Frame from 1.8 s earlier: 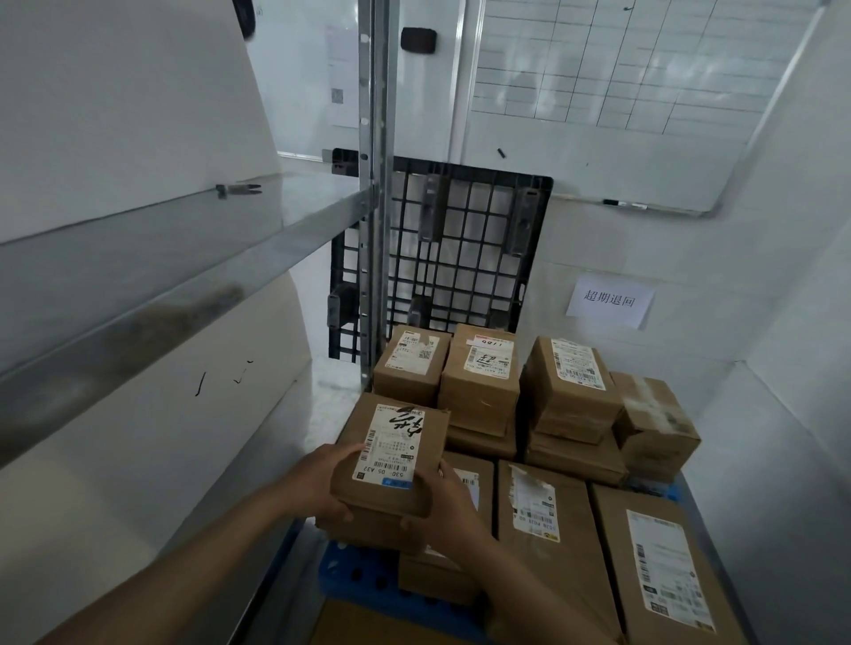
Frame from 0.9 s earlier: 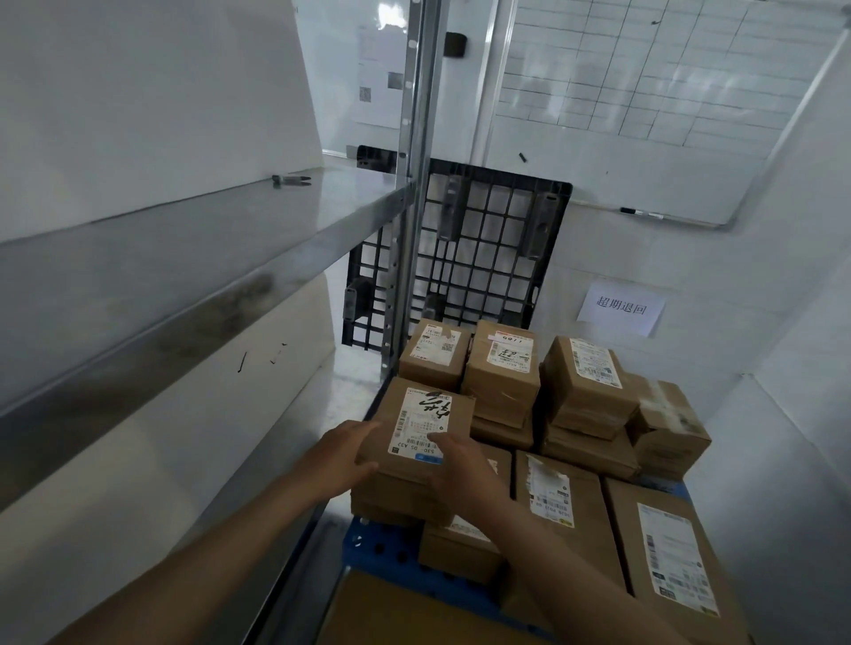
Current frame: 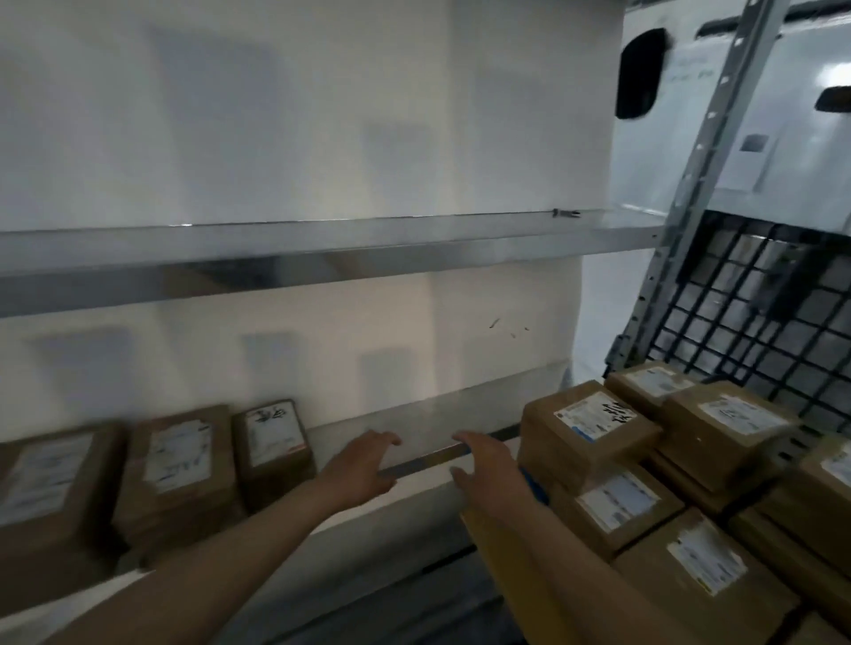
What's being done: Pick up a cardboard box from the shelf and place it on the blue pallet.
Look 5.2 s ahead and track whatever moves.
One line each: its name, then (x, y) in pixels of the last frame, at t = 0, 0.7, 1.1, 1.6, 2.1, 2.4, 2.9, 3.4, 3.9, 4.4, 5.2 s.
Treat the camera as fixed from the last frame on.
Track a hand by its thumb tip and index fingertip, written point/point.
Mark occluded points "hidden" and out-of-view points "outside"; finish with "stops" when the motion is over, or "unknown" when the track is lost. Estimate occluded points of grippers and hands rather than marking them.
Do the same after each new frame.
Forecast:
large cardboard box with white shipping label: (51, 505) (51, 505) (51, 505) (42, 507) (42, 501) outside (28, 454) (204, 488) (510, 574) (677, 520) (665, 466)
left hand: (402, 472)/(404, 430) outside outside outside outside outside outside (120, 583)/(184, 446) outside/(499, 519) (621, 560)/(661, 471) (620, 489)/(661, 435)
right hand: (448, 462)/(452, 428) (9, 624)/(19, 586) outside outside/(39, 475) outside/(41, 480) outside outside/(42, 423) (132, 591)/(230, 466) outside/(554, 561) (636, 576)/(722, 520) (639, 505)/(701, 469)

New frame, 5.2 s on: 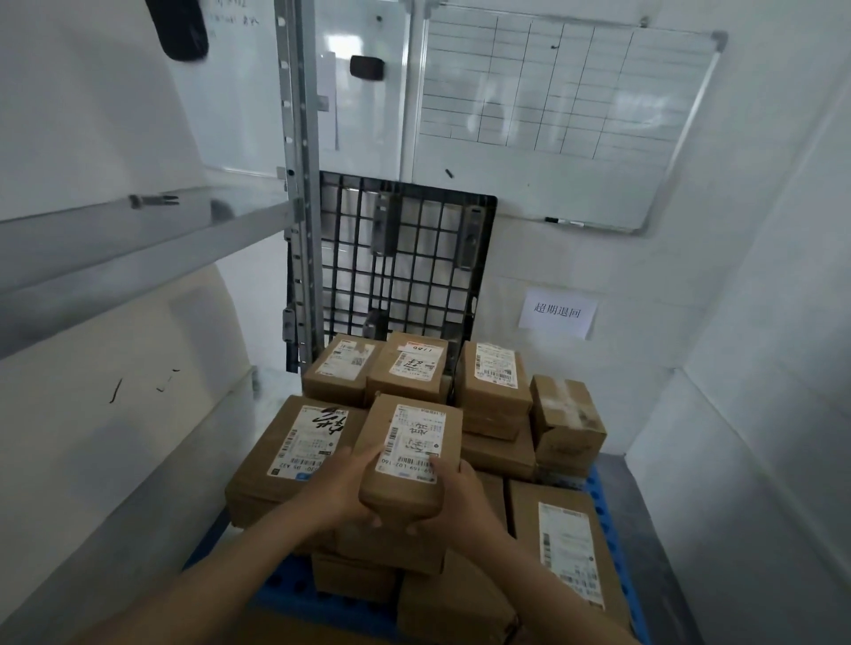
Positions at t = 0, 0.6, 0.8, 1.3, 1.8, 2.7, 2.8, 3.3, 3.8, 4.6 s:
left hand: (384, 519)/(387, 432) (392, 510)/(386, 441) (384, 515)/(371, 447) (366, 584)/(362, 542) outside unknown
right hand: (406, 523)/(429, 444) (405, 520)/(425, 450) (399, 509)/(413, 447) (426, 569)/(411, 503) outside unknown

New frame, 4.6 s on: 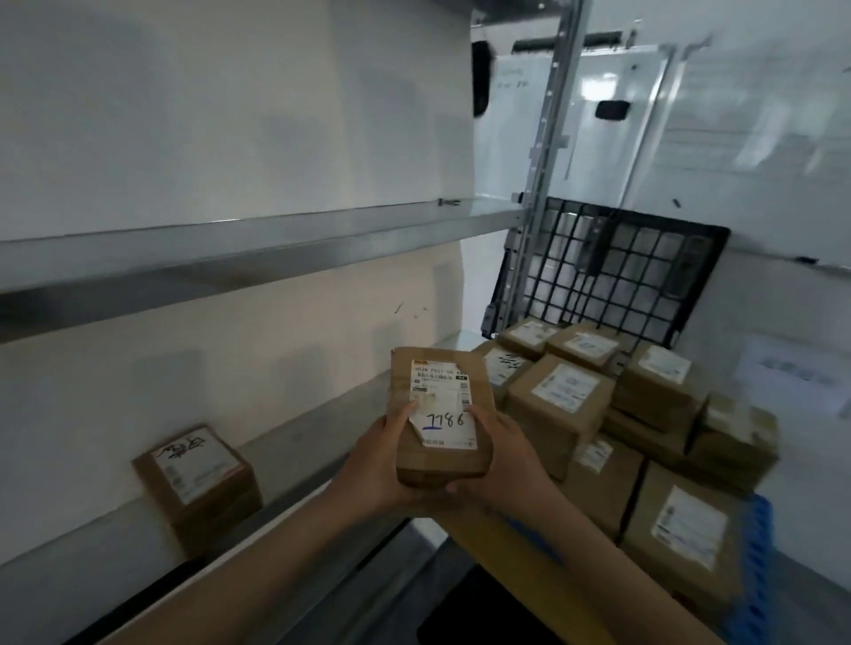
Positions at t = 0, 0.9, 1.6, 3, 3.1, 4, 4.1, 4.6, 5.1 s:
cardboard box marked 7786: (440, 419) (663, 447) (640, 440) hidden hidden (639, 437) stops
small cardboard box with black handwritten characters: (199, 485) hidden hidden (204, 475) (203, 473) (321, 454) (370, 449) (665, 482) (768, 499)
left hand: (446, 494)/(419, 391) (651, 486)/(656, 417) (621, 469)/(628, 416) (200, 513)/(165, 462) (211, 520)/(180, 458) (326, 510)/(300, 428) (379, 505)/(354, 422) (666, 553)/(658, 445) (756, 537)/(768, 450)
right hand: (442, 483)/(467, 397) (652, 485)/(697, 442) (625, 475)/(668, 436) (213, 514)/(224, 446) (221, 513)/(224, 439) (325, 506)/(340, 426) (375, 505)/(393, 422) (668, 547)/(708, 456) (760, 542)/(809, 484)

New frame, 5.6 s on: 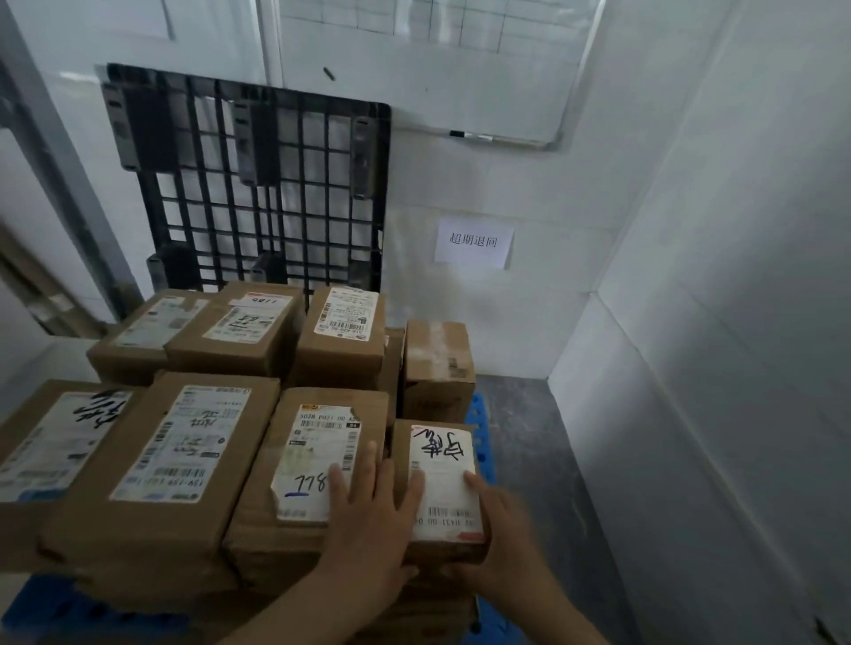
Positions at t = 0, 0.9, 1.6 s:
small cardboard box with black handwritten characters: (440, 492) (432, 465) (432, 465)
small cardboard box with densely printed label: (342, 332) (348, 324) (362, 330)
left hand: (421, 551)/(424, 454) (339, 363)/(325, 308) (344, 368)/(341, 323)
right hand: (440, 560)/(465, 463) (362, 351)/(365, 314) (370, 364)/(382, 324)

